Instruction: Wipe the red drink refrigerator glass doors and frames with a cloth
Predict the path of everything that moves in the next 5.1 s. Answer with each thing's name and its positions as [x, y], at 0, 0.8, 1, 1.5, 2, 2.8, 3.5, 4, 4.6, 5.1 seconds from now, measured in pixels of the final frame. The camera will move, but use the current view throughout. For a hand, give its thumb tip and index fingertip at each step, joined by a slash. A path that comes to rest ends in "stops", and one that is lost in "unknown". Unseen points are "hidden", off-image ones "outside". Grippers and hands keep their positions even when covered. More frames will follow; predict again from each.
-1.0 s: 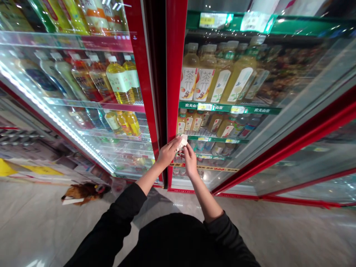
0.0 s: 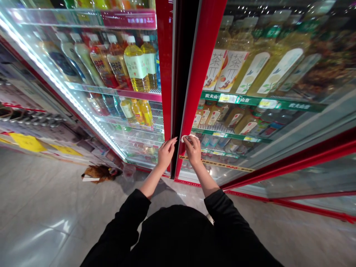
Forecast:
small white cloth: [185, 139] [188, 136] [187, 140] [194, 141] [191, 144] [190, 147] [187, 143] [186, 144] [191, 139] [190, 143]
left hand: [173, 143]/[177, 138] [178, 139]/[181, 133] [177, 141]/[181, 134] [181, 140]/[180, 131] [178, 140]/[176, 129] [180, 145]/[177, 136] stops
right hand: [187, 144]/[182, 139] [189, 142]/[185, 136] [187, 145]/[182, 142] [193, 148]/[185, 145] [191, 153]/[184, 151] [188, 155]/[183, 152] [188, 147]/[183, 145] [188, 148]/[184, 148] [190, 144]/[185, 142] [191, 150]/[186, 148]

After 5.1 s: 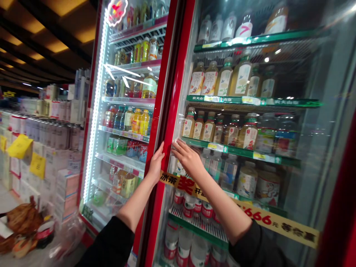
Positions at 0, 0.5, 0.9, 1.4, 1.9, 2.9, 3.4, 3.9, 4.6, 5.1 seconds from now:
small white cloth: [176, 143] [174, 142] [172, 128] [182, 125] [184, 126] [198, 134] [205, 135] [207, 140] [237, 130] [217, 141]
left hand: [164, 154]/[163, 142] [166, 152]/[162, 141] [171, 155]/[172, 142] [165, 156]/[168, 144] [164, 157]/[168, 144] [165, 156]/[169, 143] [166, 156]/[170, 142] [184, 159]/[185, 144] stops
right hand: [176, 156]/[169, 152] [174, 151]/[166, 147] [172, 138]/[163, 128] [184, 136]/[175, 125] [185, 139]/[177, 130] [202, 146]/[189, 136] [206, 148]/[194, 138] [210, 152]/[197, 143] [238, 143]/[228, 126] [222, 154]/[207, 142]

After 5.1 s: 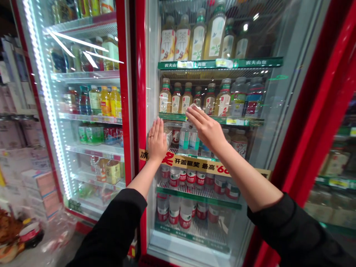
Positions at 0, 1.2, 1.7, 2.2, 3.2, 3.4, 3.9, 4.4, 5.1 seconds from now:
small white cloth: [192, 108] [205, 103] [221, 113] [203, 113] [212, 117] [224, 105] [224, 108] [223, 107] [228, 118]
left hand: [163, 134]/[162, 119] [171, 136]/[172, 119] [187, 139]/[189, 122] [186, 140]/[188, 124] [187, 141]/[188, 125] [187, 141]/[188, 125] [191, 141]/[194, 125] [197, 139]/[200, 123] [198, 139]/[200, 123]
right hand: [198, 121]/[183, 110] [211, 115]/[195, 104] [221, 124]/[213, 110] [208, 126]/[194, 116] [221, 130]/[202, 120] [228, 123]/[214, 107] [232, 123]/[217, 109] [227, 122]/[217, 105] [236, 133]/[225, 115]

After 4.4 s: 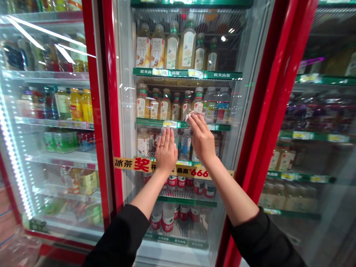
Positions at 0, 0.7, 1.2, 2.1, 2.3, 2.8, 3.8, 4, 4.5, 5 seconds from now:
small white cloth: [193, 116] [197, 126] [214, 127] [239, 129] [240, 143] [234, 141] [219, 135] [216, 130] [211, 132] [202, 132]
left hand: [173, 145]/[172, 131] [173, 145]/[172, 131] [195, 149]/[202, 133] [196, 149]/[201, 133] [196, 150]/[201, 133] [195, 149]/[200, 132] [193, 150]/[201, 133] [182, 151]/[190, 136] [173, 156]/[178, 145] [172, 157]/[177, 145]
right hand: [198, 130]/[187, 114] [205, 139]/[193, 124] [219, 143]/[209, 127] [239, 141]/[230, 127] [240, 155]/[230, 140] [236, 153]/[225, 138] [223, 148]/[212, 134] [219, 142]/[209, 125] [212, 143]/[205, 127] [206, 145]/[197, 130]

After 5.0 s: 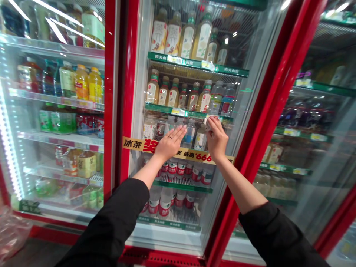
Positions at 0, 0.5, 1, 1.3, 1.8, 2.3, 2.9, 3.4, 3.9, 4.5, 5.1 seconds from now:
small white cloth: [210, 119] [211, 119] [206, 115] [186, 116] [185, 110] [185, 112] [178, 103] [177, 98] [168, 105] [154, 100] [139, 95]
left hand: [178, 142]/[186, 130] [177, 143]/[186, 130] [170, 145]/[183, 134] [167, 145]/[178, 136] [154, 135]/[157, 122] [152, 144]/[156, 131] [152, 144]/[158, 130] [153, 143]/[156, 130] [147, 142]/[145, 127] [143, 149]/[146, 135] [143, 151]/[146, 137]
right hand: [212, 132]/[206, 117] [212, 131]/[205, 117] [210, 127]/[200, 114] [190, 127]/[178, 117] [188, 122]/[177, 106] [187, 123]/[179, 110] [180, 117]/[173, 99] [180, 112]/[170, 96] [171, 115]/[161, 103] [160, 113]/[145, 100] [143, 108]/[131, 98]

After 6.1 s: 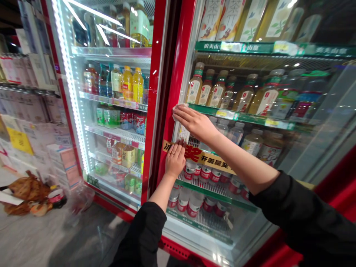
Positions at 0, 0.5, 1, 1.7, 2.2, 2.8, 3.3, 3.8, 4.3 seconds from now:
small white cloth: [179, 109] [186, 111] [191, 109] [192, 122] [203, 121] [187, 120] [184, 120] [197, 113] [210, 114]
left hand: [180, 154]/[186, 143] [180, 155]/[186, 145] [179, 157]/[185, 148] [176, 146]/[177, 128] [201, 134]/[205, 123] [189, 126]/[185, 110] [188, 128]/[183, 114] [198, 125]/[200, 109] [207, 126]/[213, 109]
right hand: [181, 123]/[169, 116] [185, 126]/[174, 116] [191, 126]/[179, 114] [195, 136]/[183, 130] [210, 138]/[200, 128] [233, 152]/[235, 139] [231, 154]/[234, 140] [255, 167]/[254, 157] [269, 165]/[279, 152]

